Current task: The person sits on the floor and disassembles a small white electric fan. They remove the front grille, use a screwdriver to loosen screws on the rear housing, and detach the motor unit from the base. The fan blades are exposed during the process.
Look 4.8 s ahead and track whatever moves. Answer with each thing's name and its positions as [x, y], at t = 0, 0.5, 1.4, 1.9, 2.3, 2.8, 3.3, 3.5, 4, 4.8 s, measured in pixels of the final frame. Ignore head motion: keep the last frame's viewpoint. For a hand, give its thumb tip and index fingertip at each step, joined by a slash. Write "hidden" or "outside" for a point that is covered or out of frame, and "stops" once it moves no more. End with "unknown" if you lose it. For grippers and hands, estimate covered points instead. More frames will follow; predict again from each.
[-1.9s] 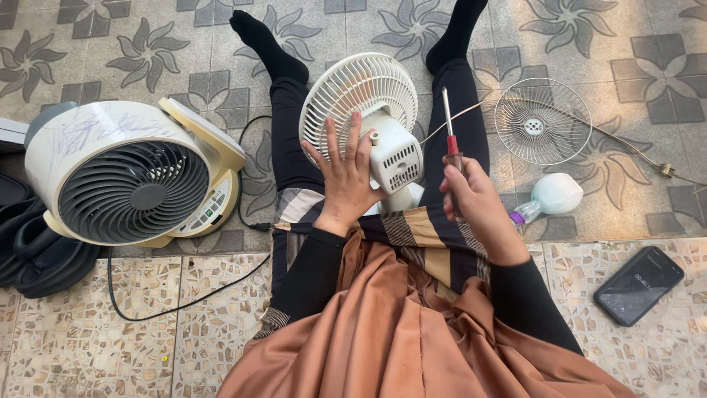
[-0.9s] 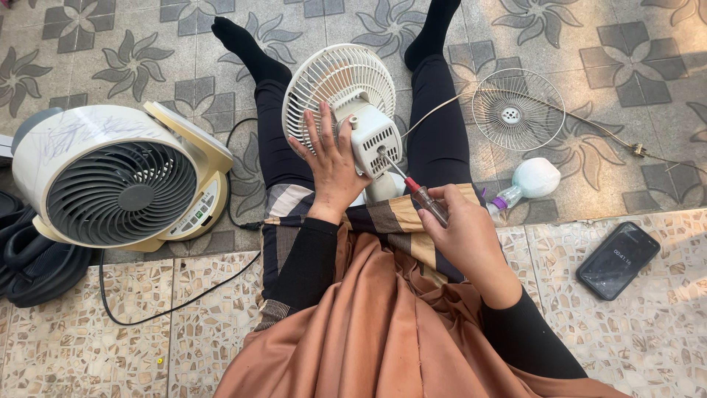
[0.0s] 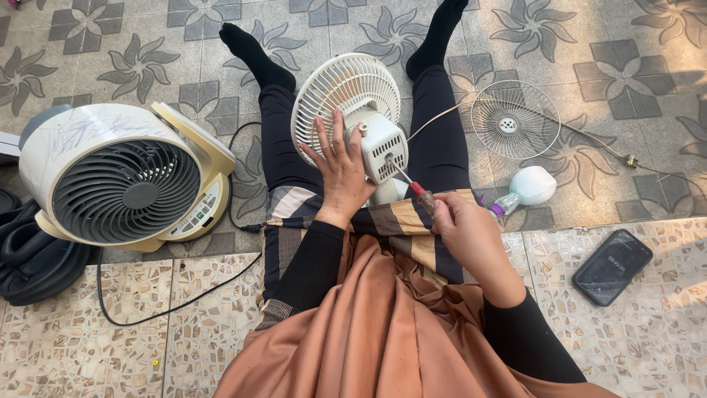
screwdriver with clear and red handle: [420, 191] [416, 190] [417, 184] [404, 196] [433, 184] [400, 203] [412, 198] [405, 202] [439, 179] [410, 199]
left hand: [384, 176]/[358, 129] [386, 174]/[356, 129] [378, 170]/[342, 122] [376, 171]/[338, 125] [378, 175]/[341, 128] [378, 176]/[340, 129] [380, 176]/[344, 127] [379, 176]/[343, 128] [383, 178]/[350, 131] [383, 176]/[350, 127]
right hand: [436, 201]/[431, 200] [423, 205]/[428, 193] [424, 186]/[427, 180] [403, 216]/[407, 198] [441, 178]/[433, 179] [401, 226]/[398, 210] [405, 208]/[410, 194] [402, 220]/[399, 203] [451, 192]/[447, 175] [419, 235]/[409, 217]

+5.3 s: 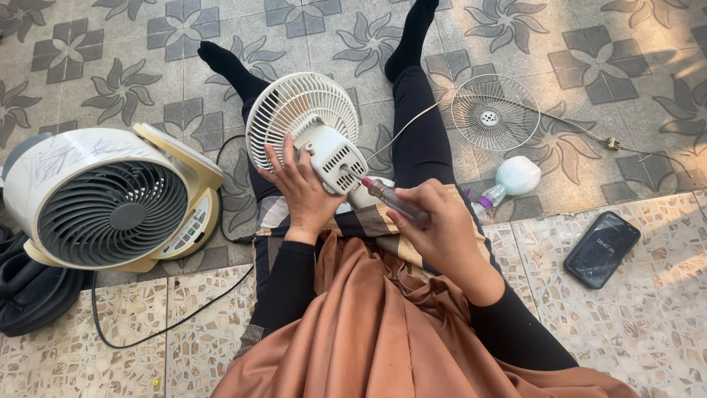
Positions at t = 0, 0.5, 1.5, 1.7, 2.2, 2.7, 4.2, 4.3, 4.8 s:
small white electric fan: [313, 137] [290, 143] [300, 140] [302, 140] [302, 139] [302, 139] [312, 138] stops
screwdriver with clear and red handle: [384, 193] [360, 189] [382, 182] [384, 178] [384, 181] [384, 183] [389, 202] stops
left hand: [355, 187]/[306, 149] [331, 179]/[277, 153] [344, 184]/[291, 151] [344, 187]/[294, 152] [343, 186]/[293, 151] [344, 187]/[294, 151] [355, 184]/[308, 152] stops
right hand: [390, 214]/[403, 199] [381, 206]/[388, 193] [421, 189]/[415, 170] [419, 190]/[419, 163] [414, 191]/[419, 161] [412, 195]/[414, 167] [398, 215]/[402, 201] [398, 219]/[404, 201] [394, 221]/[404, 199]

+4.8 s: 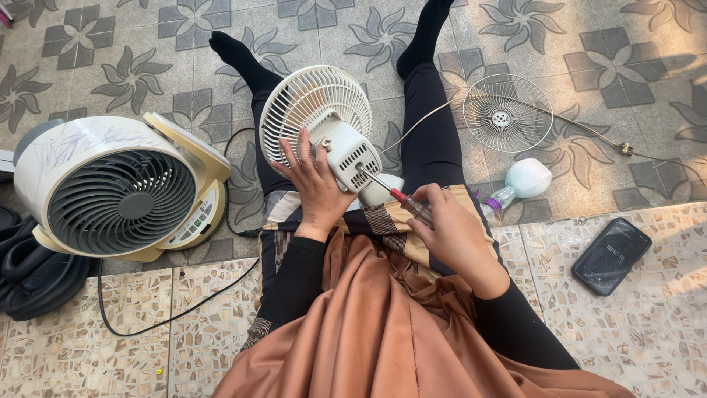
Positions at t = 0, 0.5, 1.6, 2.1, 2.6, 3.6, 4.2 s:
small white electric fan: [327, 132] [327, 132] [326, 132] [326, 132] [327, 132] [332, 132] [354, 134]
screwdriver with clear and red handle: [404, 200] [407, 200] [399, 207] [396, 207] [403, 219] [393, 191] [407, 188]
left hand: [368, 180]/[323, 146] [368, 180]/[323, 146] [365, 182]/[321, 145] [368, 179]/[323, 145] [370, 180]/[325, 145] [375, 183]/[335, 146] [379, 178]/[362, 148]
right hand: [409, 220]/[419, 198] [415, 217]/[424, 200] [403, 220]/[402, 202] [401, 217]/[400, 201] [408, 219]/[393, 198] [374, 188]/[377, 184] [387, 183]/[393, 184]

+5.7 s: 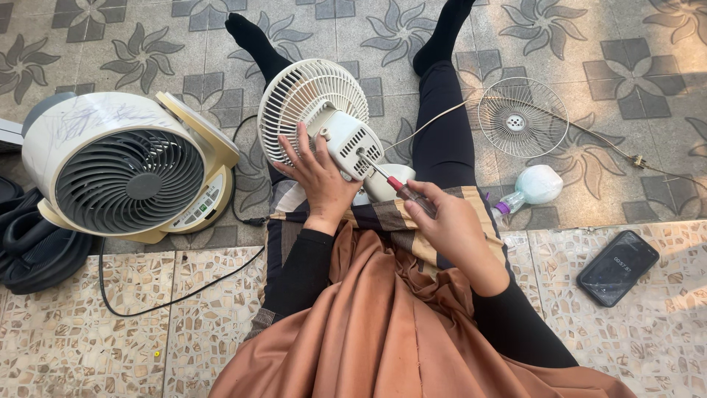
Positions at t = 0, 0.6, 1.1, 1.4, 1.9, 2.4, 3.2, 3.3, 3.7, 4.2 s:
screwdriver with clear and red handle: [402, 189] [411, 186] [429, 168] [429, 163] [429, 170] [432, 162] [426, 178] [425, 180] [414, 189] [415, 193]
right hand: [411, 204]/[411, 184] [434, 193]/[436, 166] [453, 177]/[470, 159] [454, 175]/[466, 151] [461, 183]/[463, 163] [474, 171]/[475, 152] [457, 185]/[461, 171] [453, 189]/[455, 170] [435, 205]/[430, 189] [423, 205]/[427, 198]

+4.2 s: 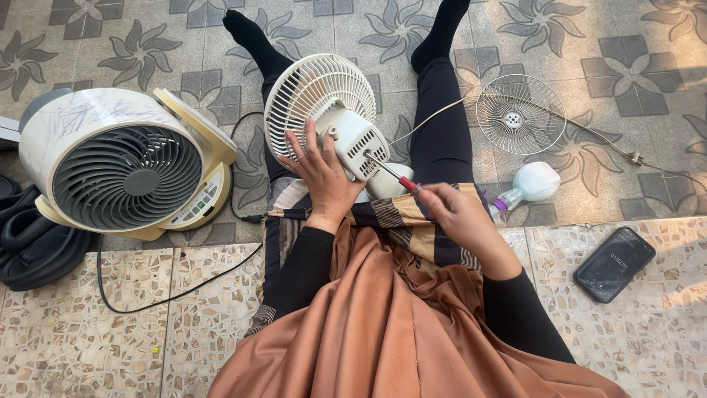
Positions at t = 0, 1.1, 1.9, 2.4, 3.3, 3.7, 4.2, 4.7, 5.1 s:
small white electric fan: [330, 119] [337, 122] [341, 123] [346, 125] [347, 126] [348, 127] stops
screwdriver with clear and red handle: [413, 188] [417, 195] [418, 196] [419, 198] [457, 198] [510, 203] [506, 201] [502, 206] [510, 204]
left hand: [374, 171]/[329, 134] [380, 175]/[339, 137] [383, 176]/[343, 137] [385, 179]/[349, 139] [387, 180]/[349, 139] [388, 177]/[352, 139] [390, 179]/[353, 137] stops
right hand: [421, 200]/[425, 193] [417, 204]/[432, 195] [412, 203]/[422, 190] [413, 199]/[417, 192] [452, 204]/[456, 195] [504, 203]/[508, 203] [504, 198]/[515, 198] [501, 197]/[498, 209] [503, 195]/[507, 197]

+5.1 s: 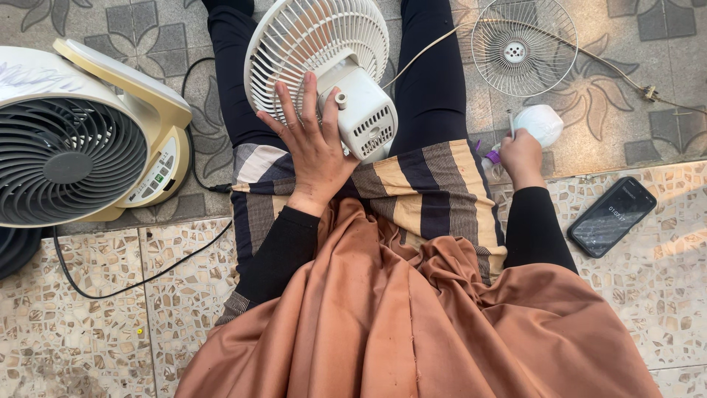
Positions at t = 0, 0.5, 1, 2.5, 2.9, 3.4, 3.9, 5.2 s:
small white electric fan: [328, 75] [328, 74] [327, 74] [326, 71] [325, 71] [325, 71] [326, 72] [347, 75]
screwdriver with clear and red handle: [514, 145] [504, 159] [506, 161] [483, 159] [481, 157] hidden hidden hidden
left hand: [382, 142]/[334, 96] [382, 141]/[335, 94] [382, 139]/[335, 92] [380, 138]/[332, 91] [380, 134]/[331, 89] [381, 137]/[332, 90] [381, 136]/[334, 91] [341, 120]/[311, 114]
right hand: [507, 135]/[510, 136] [501, 146]/[508, 117] [502, 145]/[512, 122] [487, 146]/[490, 126] [489, 149]/[493, 132] [495, 146]/[486, 131] [462, 110]/[464, 94] [379, 125]/[402, 54]

